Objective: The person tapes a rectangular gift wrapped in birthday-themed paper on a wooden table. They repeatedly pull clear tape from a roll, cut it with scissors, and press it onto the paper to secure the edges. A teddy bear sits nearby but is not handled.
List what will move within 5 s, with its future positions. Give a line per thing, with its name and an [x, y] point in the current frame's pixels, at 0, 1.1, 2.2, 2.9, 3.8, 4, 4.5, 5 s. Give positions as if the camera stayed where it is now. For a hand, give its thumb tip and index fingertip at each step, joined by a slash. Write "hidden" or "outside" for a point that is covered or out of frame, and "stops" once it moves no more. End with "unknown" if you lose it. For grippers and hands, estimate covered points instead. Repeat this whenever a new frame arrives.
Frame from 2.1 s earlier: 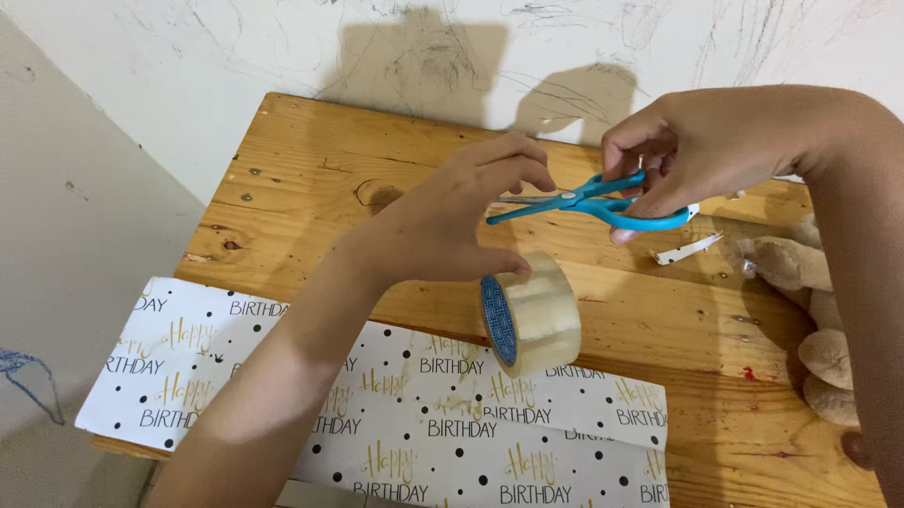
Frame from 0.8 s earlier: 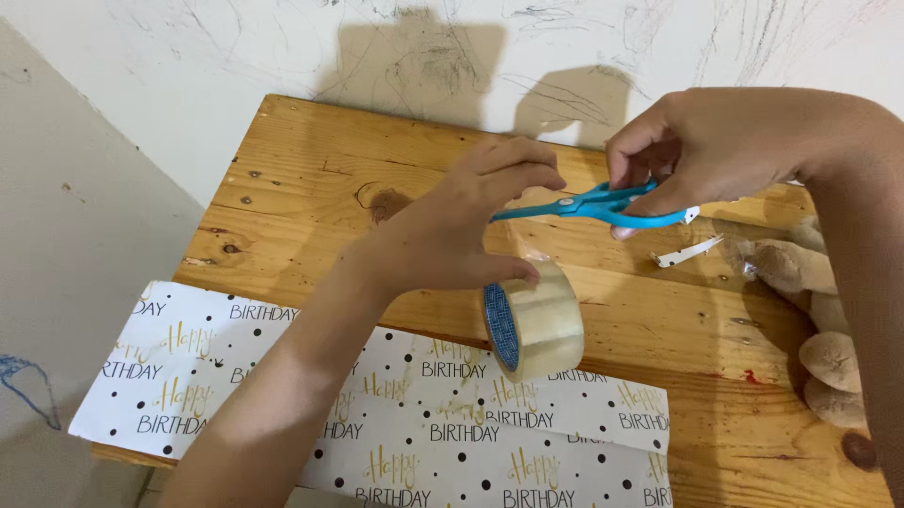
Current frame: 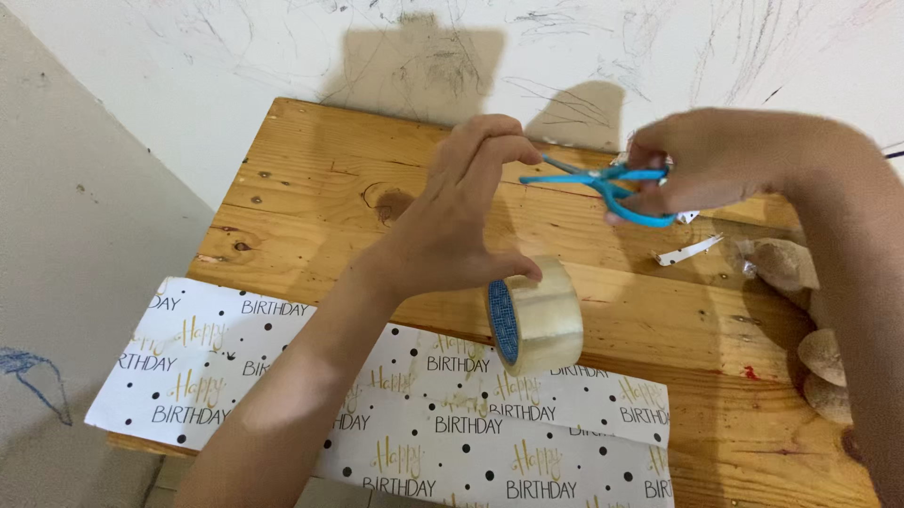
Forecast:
blue-handled scissors: [599, 179] [622, 268] stops
roll of clear tape: [535, 315] [490, 287] stops
small piece of clear tape: hidden [549, 302] [532, 380] [466, 396] [449, 393] [448, 393] [452, 394] hidden
left hand: [538, 276]/[537, 162] [556, 350]/[560, 259] [510, 390]/[509, 377] [449, 400]/[444, 389] [424, 385]/[419, 363] [424, 384]/[421, 364] [432, 388]/[423, 365] [435, 387]/[412, 390]
right hand: [617, 226]/[652, 194] [552, 297]/[566, 282] [550, 391]/[563, 356] [487, 395]/[512, 391] [471, 397]/[499, 399] [470, 398]/[496, 399] [473, 401]/[507, 400] [430, 453]/[470, 391]

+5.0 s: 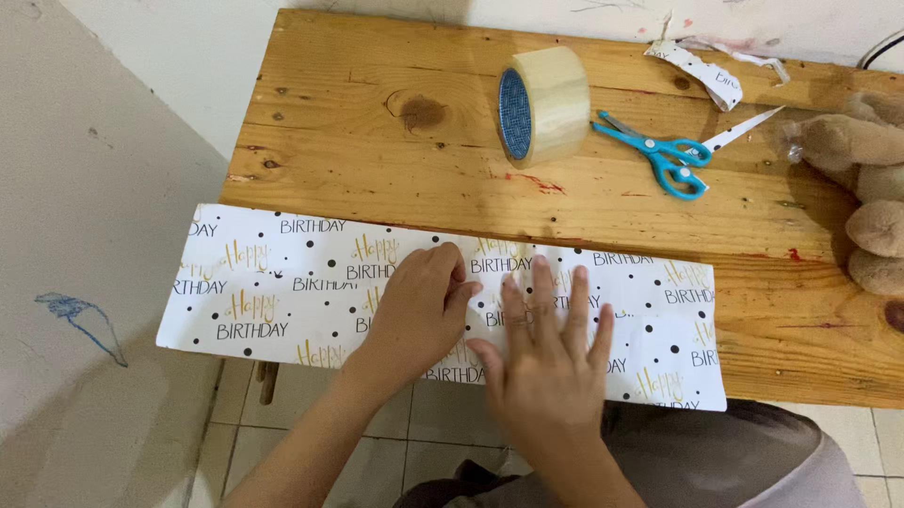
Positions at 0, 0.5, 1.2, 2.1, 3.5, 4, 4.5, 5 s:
roll of clear tape: [544, 106] [544, 106] [561, 105] [618, 125] [663, 149] [671, 155] [705, 151] [693, 164]
gift wrapped in birthday paper: [441, 306] [417, 293] [444, 301] stops
left hand: [475, 287]/[453, 291] [435, 272]/[432, 266] [530, 111]/[507, 118] [562, 180]/[551, 136] [537, 126]/[527, 142] [554, 127]/[548, 131] [559, 145]/[556, 114] [554, 149]/[563, 144]
right hand: [478, 343]/[513, 284] [627, 300]/[667, 243] [551, 175]/[551, 161] [632, 183]/[641, 151] [580, 227]/[579, 224] [615, 195]/[647, 119] [616, 202]/[652, 118] [614, 206]/[651, 128]

